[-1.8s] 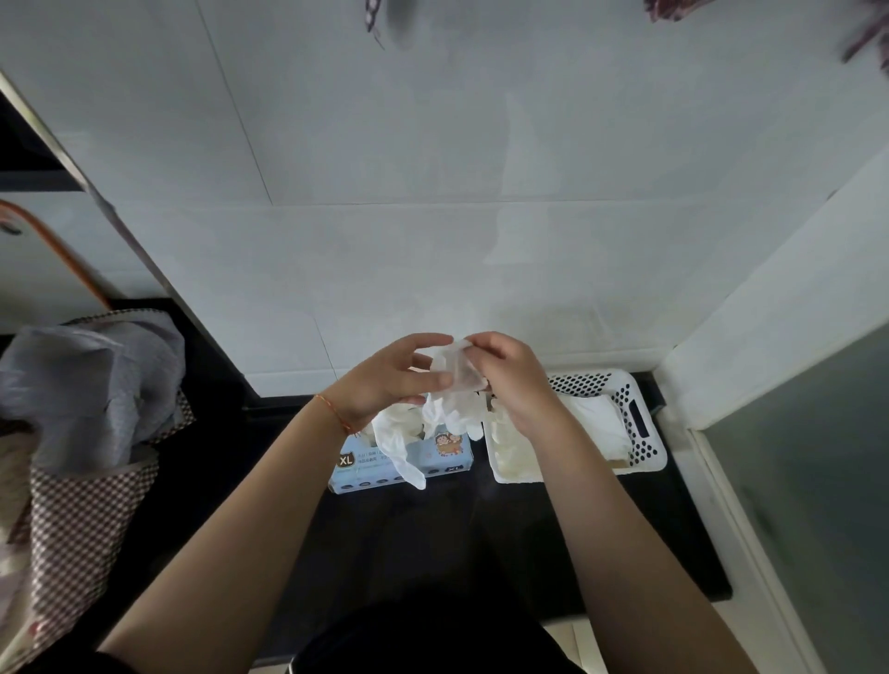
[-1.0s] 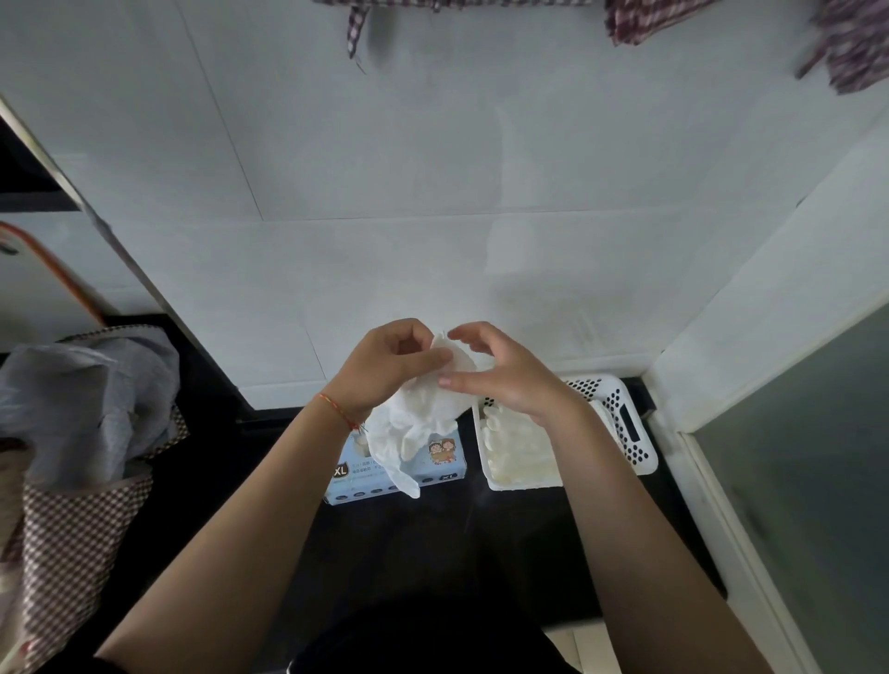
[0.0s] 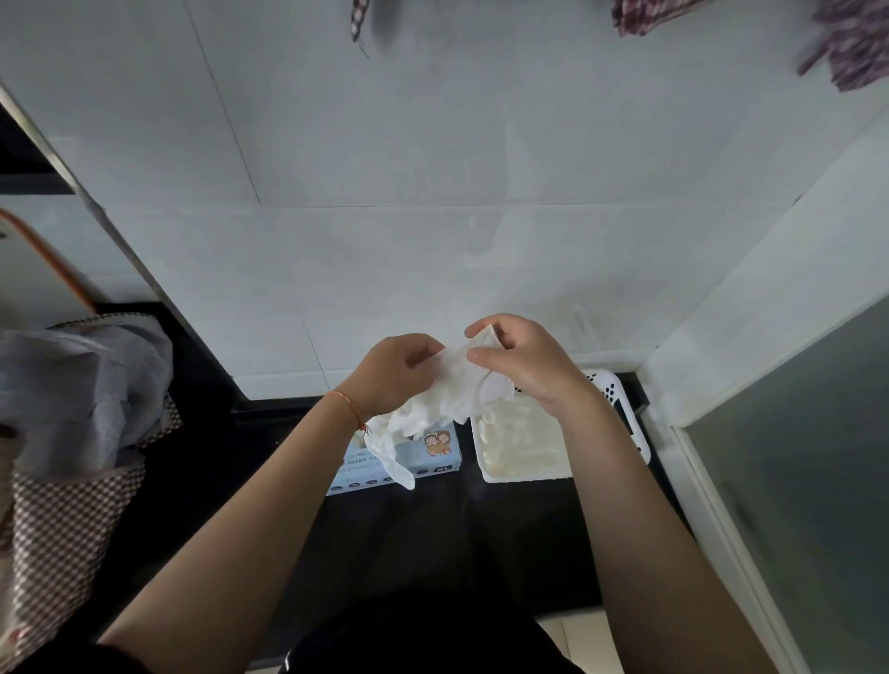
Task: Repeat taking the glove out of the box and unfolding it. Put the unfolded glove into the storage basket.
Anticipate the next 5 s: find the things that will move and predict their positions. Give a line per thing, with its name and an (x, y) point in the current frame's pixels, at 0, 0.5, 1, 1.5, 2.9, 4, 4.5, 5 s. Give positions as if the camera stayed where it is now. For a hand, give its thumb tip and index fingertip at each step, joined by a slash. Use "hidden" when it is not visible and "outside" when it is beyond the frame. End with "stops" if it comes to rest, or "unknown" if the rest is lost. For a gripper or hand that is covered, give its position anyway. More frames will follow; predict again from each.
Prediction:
white disposable glove: (447, 385) (468, 370) (498, 355) (542, 389) (585, 400) (514, 426) stops
white disposable glove: (385, 447) (385, 447) (385, 447) (385, 447) (385, 447) (384, 435) (383, 402) (380, 428)
left hand: (424, 373)/(446, 368) (454, 369)/(463, 357) (458, 372)/(461, 378) (488, 386)/(486, 401) (553, 458)/(539, 402) (372, 412)/(366, 416) (349, 379)/(362, 378) (355, 418)/(351, 413)
right hand: (470, 352)/(466, 337) (475, 335)/(457, 335) (520, 318)/(525, 341) (567, 392)/(564, 407) (569, 428)/(572, 411) (396, 429)/(399, 426) (403, 405)/(402, 415) (376, 451)/(397, 447)

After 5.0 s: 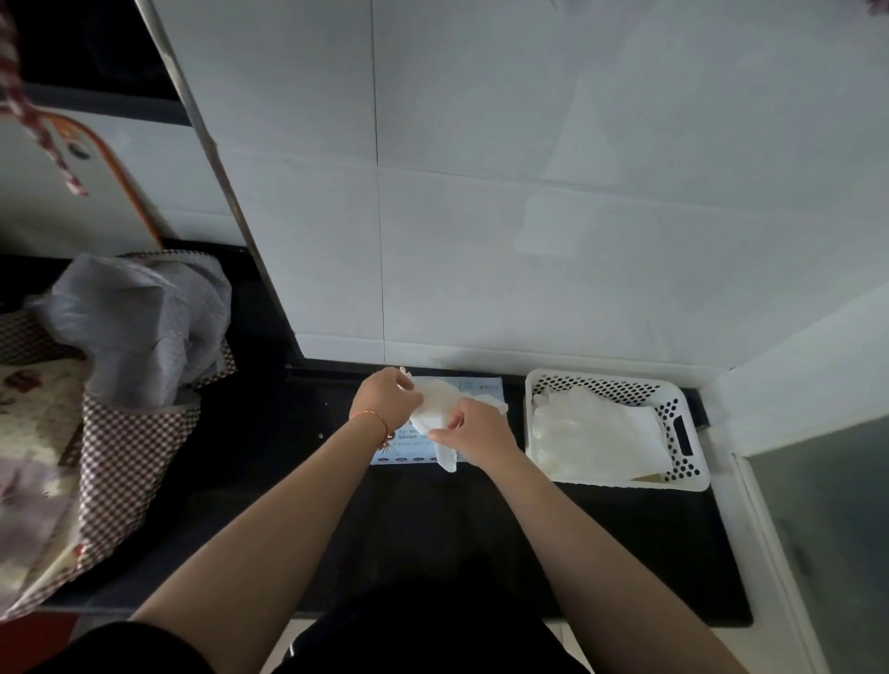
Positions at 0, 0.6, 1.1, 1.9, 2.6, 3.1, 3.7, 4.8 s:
white disposable glove: (436, 409) (436, 390) (458, 355) (494, 388) (535, 384) (584, 387) (626, 422) (662, 428)
left hand: (415, 395)/(411, 390) (404, 357)/(422, 346) (443, 348)/(432, 362) (512, 329)/(497, 346) (534, 350)/(520, 345) (537, 385)/(511, 389) (565, 381)/(557, 394) (615, 440)/(594, 408)
right hand: (432, 431)/(453, 431) (449, 361)/(447, 363) (510, 307)/(501, 311) (485, 345)/(496, 349) (533, 330)/(531, 324) (592, 331)/(593, 341) (651, 400)/(642, 412) (666, 415)/(671, 400)

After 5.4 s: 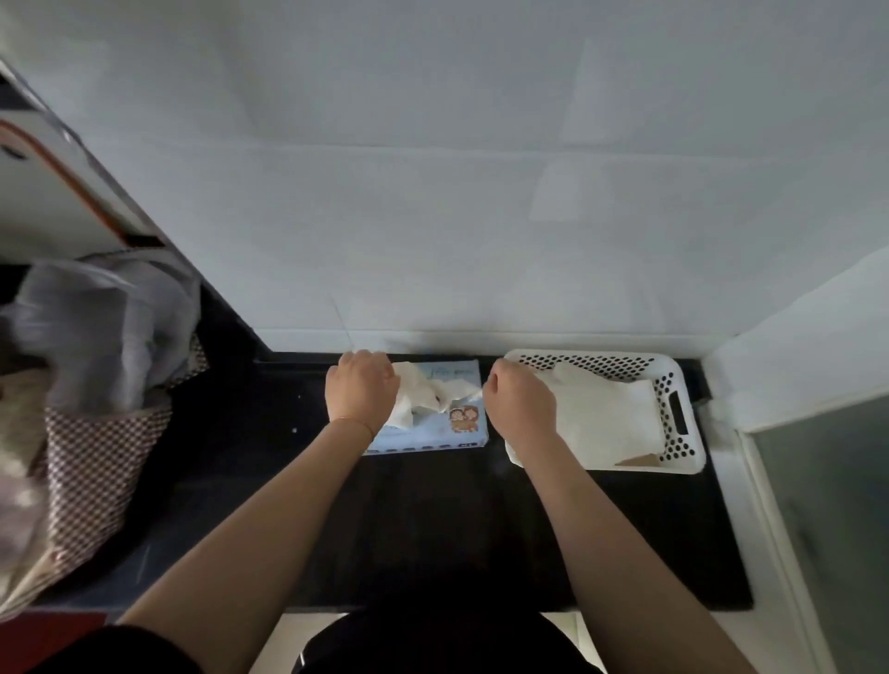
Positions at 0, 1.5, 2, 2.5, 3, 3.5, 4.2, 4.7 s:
white disposable glove: (408, 391) (455, 350) (414, 392) (439, 397) (478, 380) (544, 399) (659, 404) (681, 405)
left hand: (388, 369)/(383, 377) (467, 340)/(462, 305) (443, 321)/(443, 337) (443, 321)/(442, 325) (461, 335)/(460, 348) (517, 344)/(510, 352) (584, 376)/(592, 368) (609, 456)/(599, 392)
right hand: (499, 374)/(499, 381) (479, 297)/(461, 309) (447, 335)/(446, 291) (464, 322)/(464, 326) (518, 306)/(515, 323) (586, 365)/(571, 364) (657, 399)/(645, 391) (665, 398)/(663, 385)

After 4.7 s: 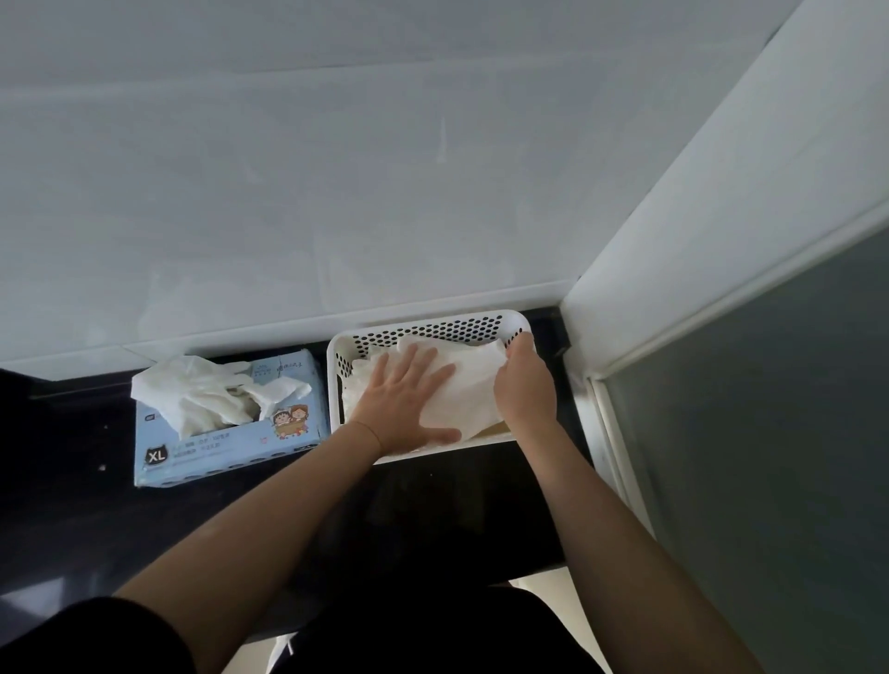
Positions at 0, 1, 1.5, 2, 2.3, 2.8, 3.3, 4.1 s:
white disposable glove: (456, 389) (182, 513) stops
white disposable glove: (192, 391) (178, 401) (103, 418) (57, 366) (70, 401) outside outside (78, 447)
left hand: (457, 433)/(449, 362) (176, 411)/(178, 395) (121, 346)/(139, 354) (87, 312)/(114, 321) (131, 354)/(141, 370) (144, 357)/(153, 309) (137, 349)/(105, 344) (243, 353)/(212, 375)
right hand: (515, 358)/(514, 343) (283, 396)/(286, 403) (225, 372)/(222, 381) (130, 368)/(173, 383) (193, 338)/(207, 374) (118, 333)/(120, 341) (172, 341)/(188, 326) (331, 303)/(335, 305)

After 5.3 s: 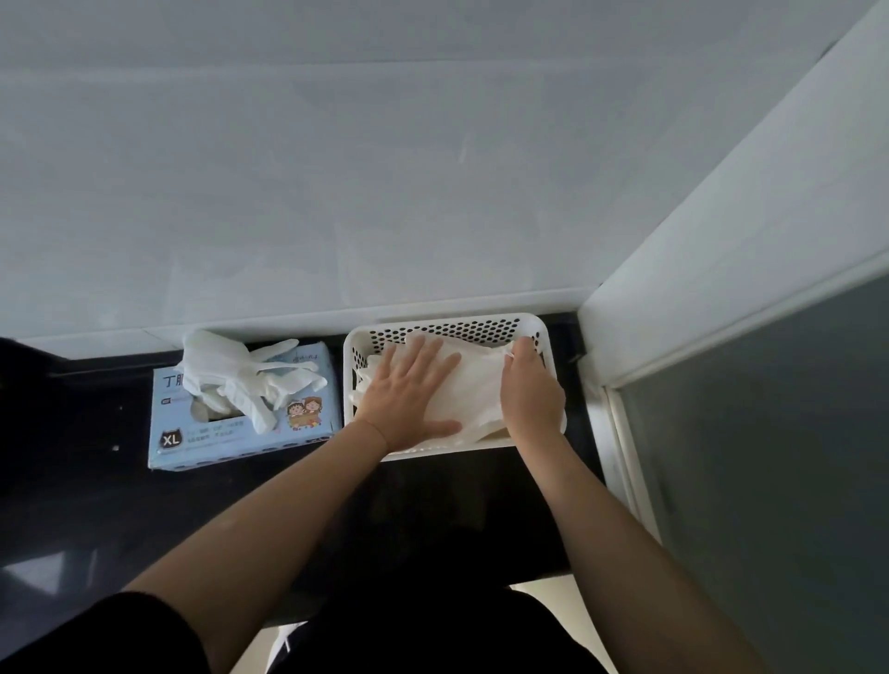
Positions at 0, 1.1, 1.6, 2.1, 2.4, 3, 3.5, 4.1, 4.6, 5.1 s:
white disposable glove: (461, 389) (129, 513) (129, 513) (129, 513) (129, 513) (129, 513) (129, 513) (129, 513) hidden hidden
white disposable glove: (231, 371) (217, 375) (178, 381) (195, 356) (204, 361) (182, 395) (207, 400) (300, 384) (401, 411) (455, 393)
left hand: (460, 422)/(453, 351) (191, 396)/(200, 368) (159, 332)/(159, 346) (141, 331)/(152, 348) (148, 349)/(143, 373) (147, 329)/(188, 375) (229, 365)/(197, 369) (291, 372)/(258, 391) (376, 373)/(362, 381) (433, 351)/(435, 332)
right hand: (517, 351)/(520, 357) (246, 408)/(236, 375) (196, 340)/(196, 354) (207, 305)/(208, 324) (263, 319)/(262, 347) (195, 346)/(198, 345) (216, 371)/(228, 359) (345, 344)/(350, 352) (465, 367)/(466, 387) (512, 349)/(512, 354)

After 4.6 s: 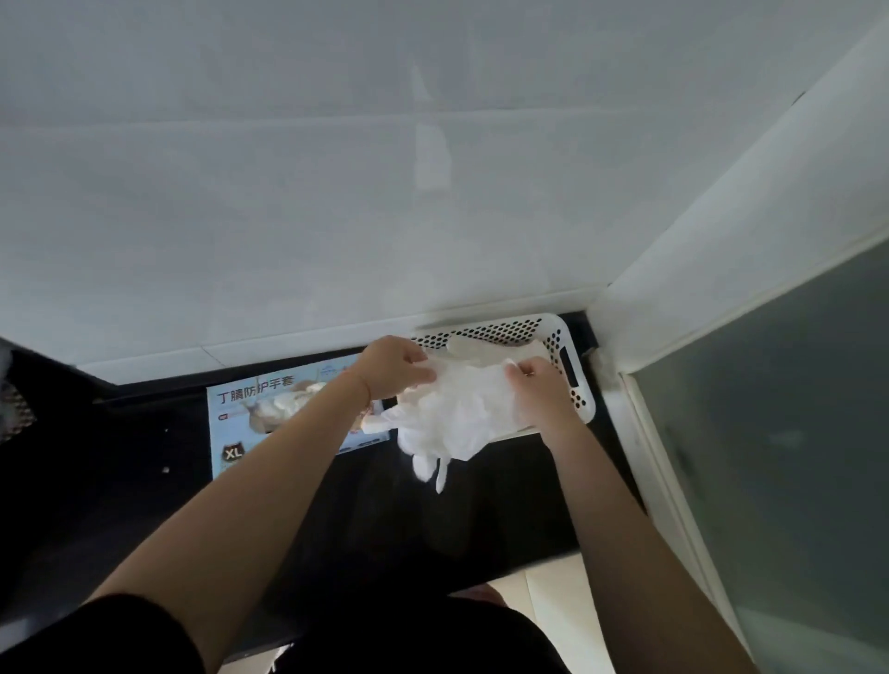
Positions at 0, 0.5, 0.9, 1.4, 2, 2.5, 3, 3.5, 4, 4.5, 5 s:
white disposable glove: (458, 406) (501, 387) (510, 381) (510, 384) (488, 386) (469, 397) stops
white disposable glove: hidden (317, 397) (317, 397) (317, 397) (317, 397) (317, 397) (332, 390) (324, 397) (262, 364) (294, 369) (292, 381)
left hand: (432, 373)/(421, 381) (476, 351)/(475, 334) (509, 406)/(497, 358) (504, 421)/(486, 353) (475, 424)/(454, 394) (395, 382)/(391, 376) (289, 448)/(241, 376) (288, 450)/(236, 378) (285, 448)/(238, 394) (243, 372)/(258, 366) (221, 380)/(208, 372)
right hand: (510, 362)/(513, 380) (543, 345)/(542, 350) (542, 375)/(546, 352) (550, 367)/(547, 354) (506, 400)/(521, 360) (491, 341)/(491, 339) (324, 435)/(301, 398) (328, 405)/(322, 391) (255, 343)/(253, 344) (257, 354)/(255, 366) (293, 395)/(324, 342)

